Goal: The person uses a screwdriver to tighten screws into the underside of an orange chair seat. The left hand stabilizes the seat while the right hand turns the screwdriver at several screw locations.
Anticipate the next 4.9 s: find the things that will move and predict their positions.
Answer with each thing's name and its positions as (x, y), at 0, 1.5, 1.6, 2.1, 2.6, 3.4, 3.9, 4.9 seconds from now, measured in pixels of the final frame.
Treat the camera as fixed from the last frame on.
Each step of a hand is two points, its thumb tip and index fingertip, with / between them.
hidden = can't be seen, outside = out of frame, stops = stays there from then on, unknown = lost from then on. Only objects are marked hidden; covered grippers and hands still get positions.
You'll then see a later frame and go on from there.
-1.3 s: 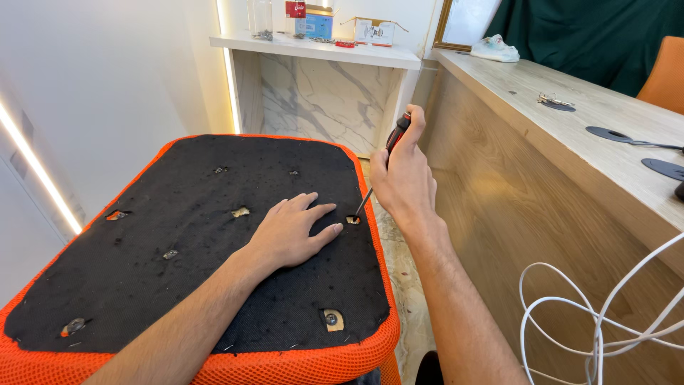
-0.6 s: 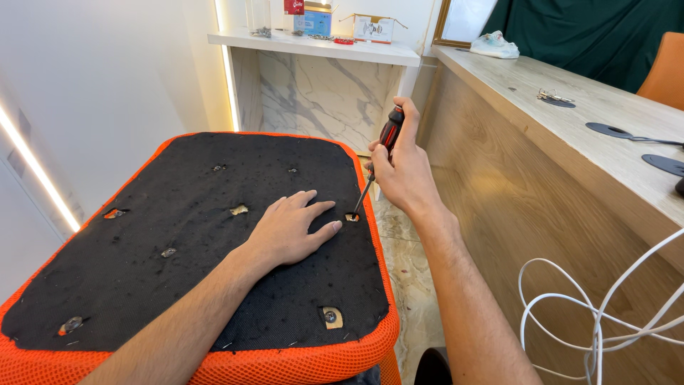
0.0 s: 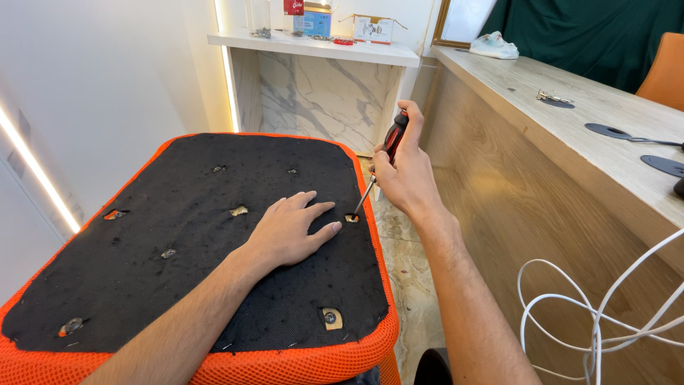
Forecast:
red and black screwdriver: (385, 155) (353, 151) (358, 152) (373, 154) (379, 156) (361, 152) (360, 153) (373, 153)
left hand: (336, 227)/(329, 205) (335, 229)/(330, 205) (335, 229)/(329, 205) (334, 228)/(328, 206) (335, 228)/(329, 205) (335, 229)/(329, 206) (335, 235)/(344, 219) (342, 236)/(345, 214)
right hand: (379, 148)/(402, 99) (350, 152)/(359, 98) (347, 153)/(364, 100) (365, 152)/(383, 97) (366, 154)/(395, 107) (354, 155)/(369, 93) (352, 156)/(368, 102) (367, 158)/(391, 106)

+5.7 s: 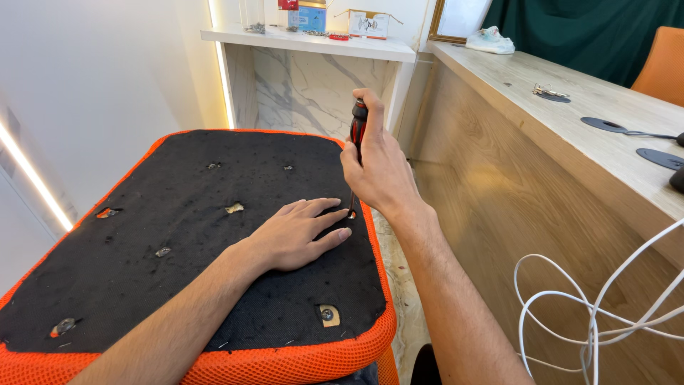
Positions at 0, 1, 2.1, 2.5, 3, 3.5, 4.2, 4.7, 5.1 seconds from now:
red and black screwdriver: (356, 148) (360, 149) (367, 149) (362, 148) (368, 149) (366, 149) (365, 148) (379, 154) (376, 151)
left hand: (343, 233)/(342, 213) (345, 238)/(342, 214) (341, 232)/(333, 198) (337, 230)/(327, 205) (337, 231)/(328, 206) (336, 231)/(327, 205) (335, 231)/(328, 207) (341, 232)/(339, 213) (354, 241)/(350, 221)
right hand: (348, 144)/(360, 88) (356, 146)/(370, 84) (361, 153)/(375, 94) (359, 156)/(373, 98) (359, 136)/(380, 84) (359, 155)/(376, 100) (359, 150)/(376, 98) (367, 140)/(399, 97) (366, 150)/(393, 94)

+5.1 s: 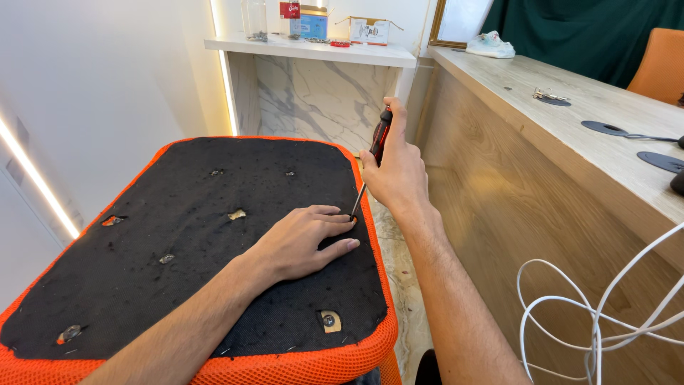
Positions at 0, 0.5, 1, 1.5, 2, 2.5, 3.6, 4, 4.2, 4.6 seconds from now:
red and black screwdriver: (374, 156) (321, 124) (244, 181) (195, 171) (141, 152) (143, 163) (115, 153) (88, 153) (82, 152) (90, 155)
left hand: (354, 246)/(350, 225) (352, 255)/(348, 226) (169, 252)/(165, 223) (132, 231)/(120, 216) (128, 238)/(131, 231) (125, 232)/(122, 227) (121, 233)/(119, 229) (129, 235)/(118, 229) (130, 225)/(120, 220) (132, 226)/(128, 218)
right hand: (364, 156)/(390, 100) (315, 117)/(356, 59) (241, 171)/(285, 130) (191, 170)/(228, 119) (135, 157)/(157, 94) (131, 166)/(162, 105) (106, 153)/(89, 79) (78, 161)/(39, 86) (42, 127)/(44, 83) (97, 94)/(77, 145)

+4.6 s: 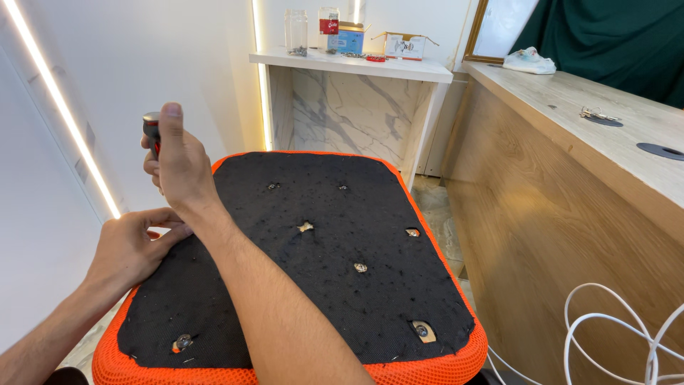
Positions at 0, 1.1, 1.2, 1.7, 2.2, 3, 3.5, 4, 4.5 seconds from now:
red and black screwdriver: (164, 164) (200, 164) (198, 163) (220, 169) (189, 161) (186, 158) (178, 160) stops
left hand: (186, 229)/(181, 222) (195, 231)/(185, 232) (194, 231)/(184, 233) (192, 233)/(184, 232) (190, 233)/(180, 233) (183, 233)/(177, 234) (182, 236)/(174, 236) (170, 243)/(167, 243) (167, 242)/(170, 243)
right hand: (176, 109)/(150, 155) (211, 155)/(194, 170) (206, 157)/(195, 169) (221, 154)/(206, 169) (166, 155)/(187, 94) (177, 143)/(190, 87) (171, 143)/(180, 98) (164, 143)/(168, 99) (161, 136)/(166, 90)

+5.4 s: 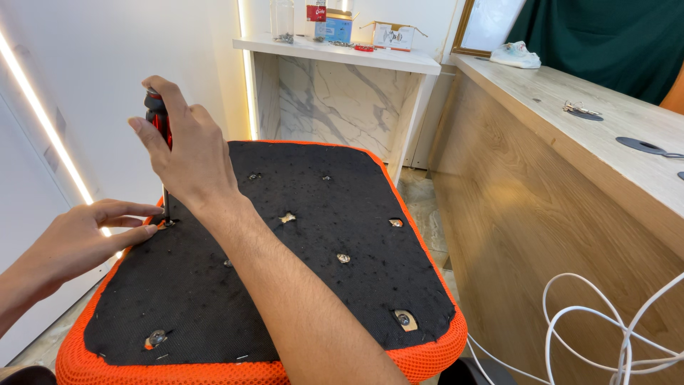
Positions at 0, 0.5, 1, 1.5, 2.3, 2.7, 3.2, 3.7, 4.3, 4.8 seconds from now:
red and black screwdriver: (162, 145) (156, 147) (159, 148) (163, 141) (160, 145) (163, 149) (154, 150) (158, 147) (161, 148) (143, 149)
left hand: (153, 229)/(151, 220) (187, 242)/(170, 205) (185, 243)/(171, 208) (192, 241)/(179, 202) (192, 242)/(181, 203) (193, 240)/(179, 201) (194, 240)/(179, 203) (194, 240)/(179, 200) (192, 240)/(182, 203) (190, 237)/(176, 207)
right hand: (139, 121)/(150, 79) (138, 125)/(139, 78) (135, 122)/(148, 90) (132, 113)/(144, 76) (131, 120)/(141, 84) (141, 123)/(132, 73) (140, 120)/(139, 81) (143, 137)/(138, 78) (137, 140)/(130, 67) (125, 147)/(113, 76)

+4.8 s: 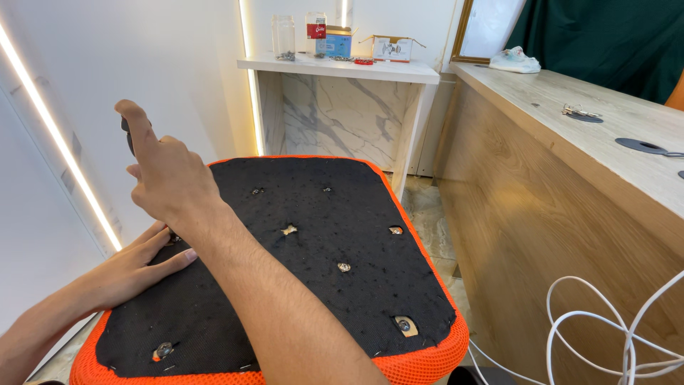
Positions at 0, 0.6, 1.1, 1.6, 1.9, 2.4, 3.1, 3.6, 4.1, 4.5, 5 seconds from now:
red and black screwdriver: (149, 169) (155, 168) (152, 170) (158, 171) (155, 171) (144, 170) (151, 170) (172, 168) (177, 169) (149, 171) (146, 169)
left hand: (196, 252)/(181, 223) (193, 250)/(181, 221) (190, 251)/(174, 224) (190, 254)/(176, 218) (188, 255)/(174, 220) (186, 254)/(180, 228) (188, 256)/(174, 225) (187, 255)/(168, 228) (186, 256)/(166, 228) (188, 257)/(184, 224) (190, 257)/(180, 227)
right hand: (132, 169)/(119, 102) (139, 168)/(132, 100) (131, 170)/(136, 108) (140, 163)/(136, 105) (139, 169)/(146, 112) (130, 168)/(126, 101) (138, 163)/(134, 103) (166, 166)/(172, 102) (166, 164)/(177, 105) (125, 170)/(118, 105) (132, 178)/(114, 114)

